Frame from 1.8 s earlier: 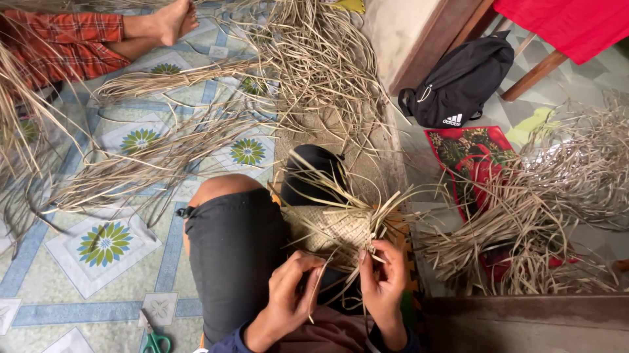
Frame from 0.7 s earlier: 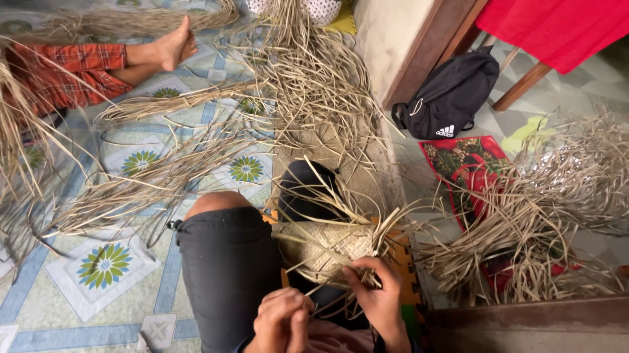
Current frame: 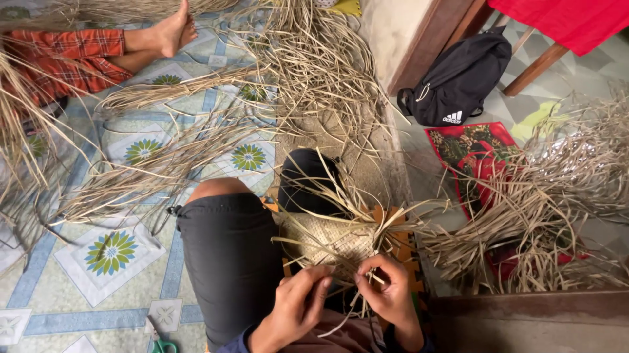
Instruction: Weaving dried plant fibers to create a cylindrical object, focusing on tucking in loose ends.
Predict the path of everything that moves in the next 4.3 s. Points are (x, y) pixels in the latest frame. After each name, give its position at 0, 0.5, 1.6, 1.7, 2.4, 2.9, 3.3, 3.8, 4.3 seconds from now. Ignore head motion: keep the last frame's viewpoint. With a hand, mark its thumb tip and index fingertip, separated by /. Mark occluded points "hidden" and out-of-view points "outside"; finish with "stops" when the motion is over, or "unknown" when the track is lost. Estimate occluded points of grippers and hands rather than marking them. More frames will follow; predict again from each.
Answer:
woven plant-fiber cylinder with loose ends: (332, 240) (328, 243) (323, 228) (318, 227) stops
left hand: (329, 280)/(332, 270) (333, 279)/(337, 271) (322, 272)/(324, 254) (326, 273)/(328, 257) (332, 265)/(336, 257) (332, 262)/(337, 257) (333, 262)/(339, 257) (332, 259)/(340, 254) (337, 258)/(344, 255)
right hand: (357, 279)/(360, 275) (357, 288)/(356, 279) (352, 253)/(352, 244) (354, 250)/(354, 241) (362, 254)/(364, 246) (365, 248)/(372, 243) stops

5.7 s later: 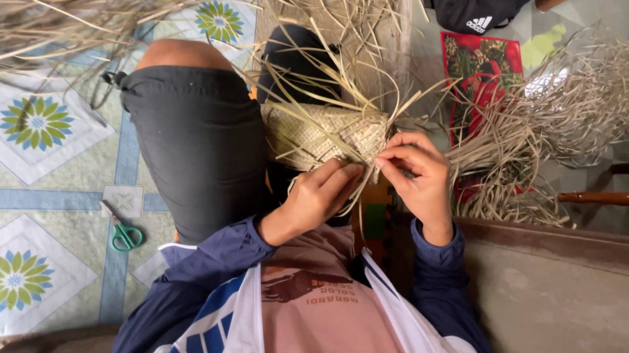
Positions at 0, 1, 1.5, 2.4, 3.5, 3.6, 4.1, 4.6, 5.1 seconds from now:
right hand: (377, 157)/(381, 154) (375, 156)/(374, 154) (379, 154)/(376, 153) (379, 154)/(374, 152) (378, 162)/(383, 159) (377, 160)/(384, 155) (379, 158)/(383, 153) (377, 163)/(393, 149) (373, 163)/(382, 156)

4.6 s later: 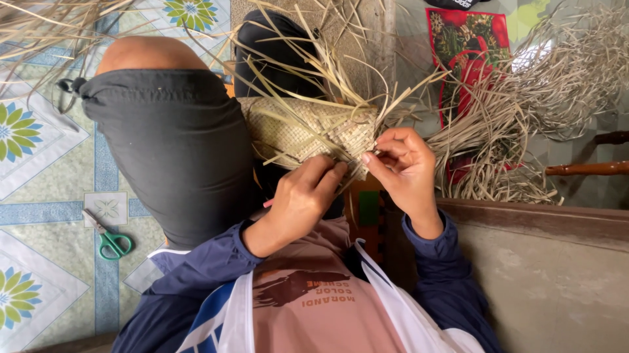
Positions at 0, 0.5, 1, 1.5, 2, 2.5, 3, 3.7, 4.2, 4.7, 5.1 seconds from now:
thin pink weaving tool with metal tip: (270, 203) hidden hidden hidden hidden hidden hidden hidden (279, 193) stops
left hand: (345, 170)/(348, 165) (349, 174)/(354, 166) (341, 177)/(343, 160) (341, 167)/(353, 160) (340, 167)/(354, 161) (338, 167)/(352, 163) (340, 168)/(349, 163) (336, 168)/(351, 163) (336, 166)/(351, 163) (334, 165)/(352, 160) (331, 167)/(347, 159)
right hand: (363, 157)/(379, 142) (359, 158)/(368, 150) (357, 160)/(358, 150) (363, 150)/(366, 142) (367, 150)/(362, 150) (368, 152)/(361, 150) (366, 152)/(358, 147) (365, 155)/(361, 138) (363, 152)/(360, 146) (360, 151)/(355, 139) (367, 145)/(359, 132)

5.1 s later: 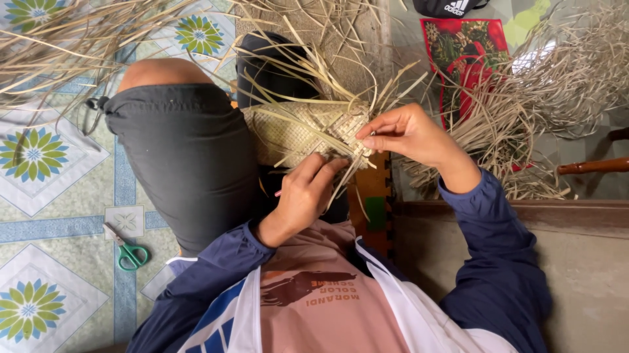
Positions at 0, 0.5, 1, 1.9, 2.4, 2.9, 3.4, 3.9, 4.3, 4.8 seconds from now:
thin pink weaving tool with metal tip: (279, 193) (279, 192) (279, 189) (286, 162) (286, 155) (288, 151) (295, 149) (291, 151) (290, 156) (288, 162)
left hand: (332, 168)/(347, 159) (332, 169)/(349, 160) (329, 167)/(345, 161) (352, 161)/(352, 158) (354, 158)/(361, 150) (356, 155)/(359, 151) (366, 156)/(362, 151) (358, 163)/(354, 157) (350, 164)/(350, 156) (357, 166)/(355, 160)
right hand: (368, 146)/(360, 135) (363, 150)/(360, 136) (360, 152)/(359, 140) (361, 147)/(351, 141) (357, 144)/(354, 136) (358, 145)/(354, 136) (363, 143)/(354, 136) (365, 139)/(358, 132) (380, 143)/(383, 107) (367, 143)/(385, 111)

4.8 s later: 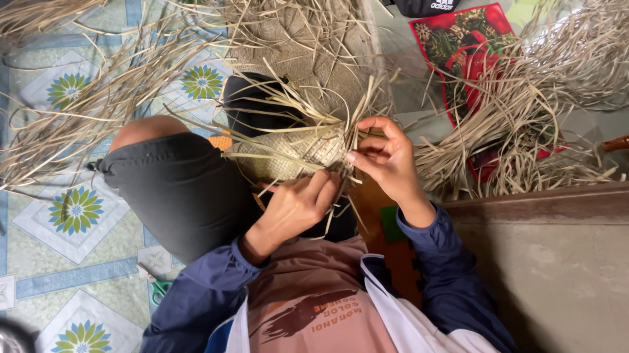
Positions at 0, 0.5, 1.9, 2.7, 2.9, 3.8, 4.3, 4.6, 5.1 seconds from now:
woven plant-fiber cylinder with loose ends: (293, 153) (292, 153) (278, 197) (272, 213) (273, 214) (281, 212) (284, 211) (286, 210) (279, 197)
thin pink weaving tool with metal tip: (269, 188) hidden hidden (257, 153) (257, 153) (257, 149) (195, 183) (201, 188) (211, 209)
left hand: (333, 182)/(333, 176) (328, 180)/(333, 171) (274, 172)/(263, 156) (260, 165)/(271, 156) (261, 160)/(271, 149) (280, 159)/(282, 150) (273, 176)/(287, 167) (288, 187)/(287, 179) (214, 192)/(251, 189)
right hand: (348, 158)/(360, 125) (356, 166)/(387, 140) (300, 155)/(301, 121) (290, 166)/(288, 170) (293, 172)/(289, 175) (290, 167)/(297, 161) (300, 151)/(289, 150) (297, 147)/(293, 152) (306, 159)/(304, 140)

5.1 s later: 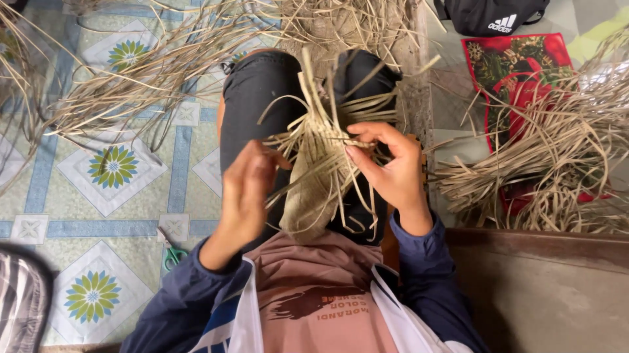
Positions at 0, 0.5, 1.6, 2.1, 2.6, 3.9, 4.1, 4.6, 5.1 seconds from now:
woven plant-fiber cylinder with loose ends: (314, 179) (315, 184) (323, 186) (321, 185) (319, 185) (311, 192) (307, 193) (296, 202) (314, 192)
thin pink weaving tool with metal tip: (249, 177) (253, 198) (251, 194) (249, 198) (248, 201) (246, 151) hidden hidden hidden
left hand: (259, 159)/(291, 166) (316, 165)/(331, 161) (320, 161)/(327, 164) (322, 162)/(324, 164) (322, 165)/(324, 165) (321, 123)/(320, 127) (301, 102)/(304, 107) (317, 162)/(319, 162) (315, 167)/(309, 164)
right hand: (347, 150)/(349, 130) (351, 148)/(351, 137) (347, 147)/(362, 132) (346, 150)/(363, 137) (346, 151)/(365, 137) (340, 156)/(343, 153) (342, 157)/(345, 154) (353, 147)/(338, 144) (373, 166)/(371, 169)

